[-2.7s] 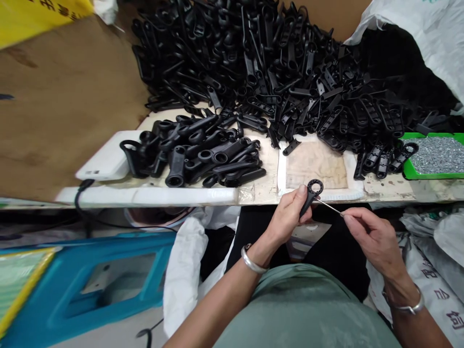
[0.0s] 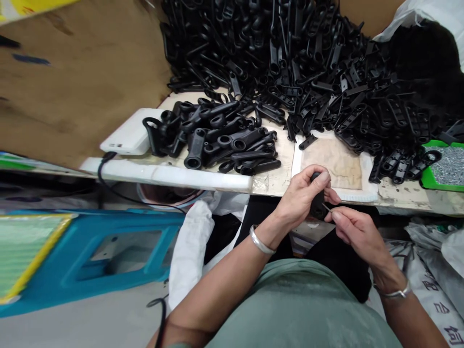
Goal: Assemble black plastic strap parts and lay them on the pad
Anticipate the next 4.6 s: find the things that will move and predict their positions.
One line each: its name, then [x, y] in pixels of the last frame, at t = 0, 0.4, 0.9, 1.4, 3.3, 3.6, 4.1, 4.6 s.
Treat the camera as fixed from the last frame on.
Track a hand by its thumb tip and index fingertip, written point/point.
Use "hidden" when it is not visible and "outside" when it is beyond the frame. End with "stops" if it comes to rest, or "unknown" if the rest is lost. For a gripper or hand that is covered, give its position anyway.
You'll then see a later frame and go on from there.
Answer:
black ring-ended strap part: [318, 203] [316, 205] [319, 208] [318, 203] [326, 249] [328, 239] [338, 223] [334, 206]
thin metal pick tool: [327, 208] [325, 212] [325, 218] [331, 203] hidden [407, 236] hidden hidden
left hand: [336, 171]/[326, 179] [328, 171]/[322, 185] [328, 167]/[328, 190] [323, 165]/[321, 185] [348, 207]/[337, 225] [347, 198]/[334, 215] [345, 192]/[331, 201] [326, 180]/[321, 191]
right hand: [332, 213]/[325, 226] [332, 221]/[327, 230] [332, 225]/[324, 230] [339, 212]/[331, 216] [389, 191]/[389, 187] [402, 233]/[401, 238] outside/[462, 198] [460, 193]/outside

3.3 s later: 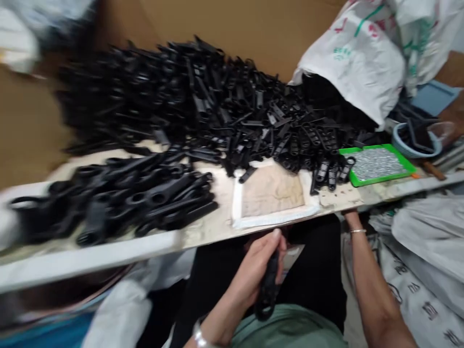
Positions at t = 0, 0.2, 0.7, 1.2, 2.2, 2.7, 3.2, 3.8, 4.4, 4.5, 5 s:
black ring-ended strap part: [268, 285] [265, 273] [275, 251] [266, 234] [219, 249] [219, 237] [226, 232] [225, 229] [240, 223] [243, 222] [245, 225]
small black cover plate: [247, 175] [247, 175] [247, 175] [247, 175] [246, 175] [269, 195] [261, 201] [225, 215] hidden hidden hidden
left hand: [285, 228]/[284, 250] [279, 221]/[277, 241] [273, 216]/[271, 228] [248, 212]/[256, 221] [203, 219]/[224, 213] [199, 215]/[220, 209] [206, 211]/[225, 203] [219, 216]/[227, 199] [243, 235]/[235, 198] [245, 233]/[237, 203] [248, 234]/[258, 233]
right hand: [339, 195]/[340, 191] [360, 231]/[362, 236] [385, 186]/[385, 186] [383, 182]/[389, 179] [250, 176]/[244, 174] [262, 201]/[268, 205] [259, 204]/[253, 197] [232, 223]/[219, 214] [241, 218]/[237, 213] [247, 212]/[244, 208] [246, 221]/[238, 218]

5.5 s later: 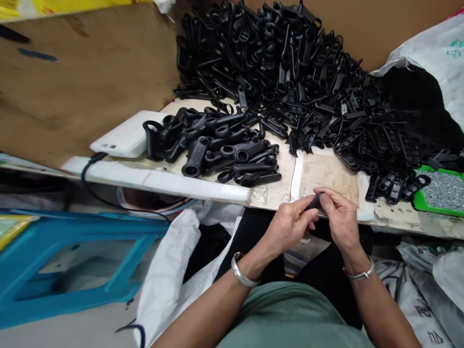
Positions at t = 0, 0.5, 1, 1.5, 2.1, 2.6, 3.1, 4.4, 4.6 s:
black ring-ended strap part: [315, 203] [315, 204] [331, 206] [330, 198] hidden hidden hidden hidden hidden
left hand: [319, 213]/[325, 206] [313, 205]/[312, 188] [322, 215]/[334, 208] [323, 208]/[332, 200] [224, 154]/[232, 146] [232, 158]/[237, 149] [252, 176]/[259, 162] [256, 156]/[263, 150] [257, 161]/[263, 155]
right hand: [321, 194]/[314, 192] [317, 213]/[314, 208] [326, 208]/[328, 200] [321, 201]/[324, 195] [287, 143]/[289, 130] [301, 159]/[301, 154] [355, 165]/[351, 159] [341, 166]/[342, 161] [357, 165]/[354, 163]

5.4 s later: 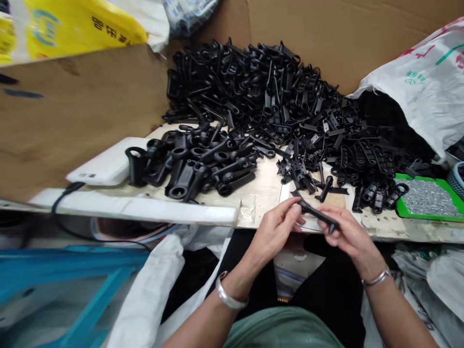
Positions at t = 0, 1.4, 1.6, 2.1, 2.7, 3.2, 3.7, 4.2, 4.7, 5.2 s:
black ring-ended strap part: [317, 214] [297, 217] [304, 219] [301, 224] [302, 226] [299, 224] [302, 223] [315, 224] [312, 215] [247, 189]
small black cover plate: [297, 196] [307, 224] [307, 222] hidden hidden hidden hidden hidden hidden hidden
left hand: [302, 205]/[303, 200] [287, 219]/[293, 215] [290, 223]/[297, 217] [302, 232]/[310, 225] [302, 232]/[308, 236] [301, 232]/[305, 237] [297, 224]/[294, 200] [308, 230]/[318, 221] [306, 218]/[316, 214] [238, 203]/[245, 187]
right hand: [317, 212]/[313, 213] [320, 219]/[314, 212] [317, 214]/[316, 200] [312, 218]/[305, 210] [310, 224]/[304, 216] [306, 219]/[302, 215] [303, 232]/[297, 226] [310, 229]/[311, 224] [308, 214]/[308, 215] [331, 209]/[328, 199]

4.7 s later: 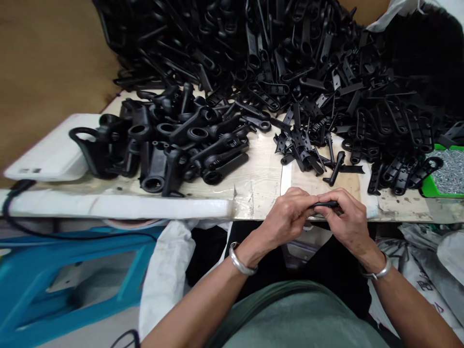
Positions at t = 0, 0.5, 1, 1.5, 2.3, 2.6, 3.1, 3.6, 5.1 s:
black ring-ended strap part: [324, 204] [239, 179] hidden hidden hidden hidden hidden hidden hidden
black ring-ended strap part: [336, 168] [336, 168] [356, 175] [314, 204] [302, 203] [302, 204] [317, 211] [328, 215] [331, 221]
small black cover plate: [352, 168] [352, 168] [352, 168] [352, 168] [348, 178] [362, 190] [336, 207] [340, 217] hidden
left hand: [317, 208]/[328, 202] [230, 197]/[235, 177] [183, 138]/[186, 124] [313, 209]/[311, 187] [290, 191]/[289, 195] [287, 197]/[279, 194] [314, 212]/[315, 200] [334, 226]/[332, 200] [329, 236]/[343, 213]
right hand: [319, 204]/[319, 204] [346, 195]/[342, 183] [344, 199]/[337, 193] [328, 227]/[318, 215] [348, 182]/[345, 176] [363, 184]/[360, 171] [334, 201]/[332, 187] [346, 207]/[342, 198] [333, 218]/[326, 203]

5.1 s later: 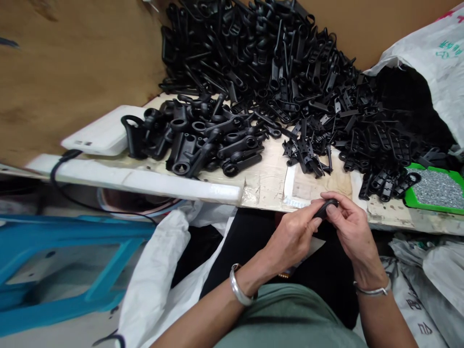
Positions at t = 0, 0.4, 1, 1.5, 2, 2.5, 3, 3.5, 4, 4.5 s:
black ring-ended strap part: [324, 209] [317, 208] [324, 211] [331, 205] [326, 202] [341, 212] [339, 202] [338, 198] [213, 115] hidden
black ring-ended strap part: [329, 159] [329, 159] [329, 159] [329, 159] [329, 159] [329, 159] [329, 159] [329, 159] [329, 159] [317, 186]
left hand: [322, 221]/[334, 202] [321, 216]/[328, 203] [317, 214]/[323, 198] [322, 205]/[327, 205] [324, 208]/[329, 204] [344, 219]/[333, 234] [333, 210]/[340, 211] [331, 207]/[336, 212] [213, 130]/[212, 117] [280, 152]/[282, 156]
right hand: [326, 207]/[321, 196] [321, 204]/[317, 198] [326, 216]/[321, 210] [325, 204]/[327, 205] [321, 201]/[322, 201] [347, 193]/[336, 210] [329, 204]/[330, 200] [327, 199]/[328, 195] [334, 161]/[331, 158] [337, 191]/[329, 185]

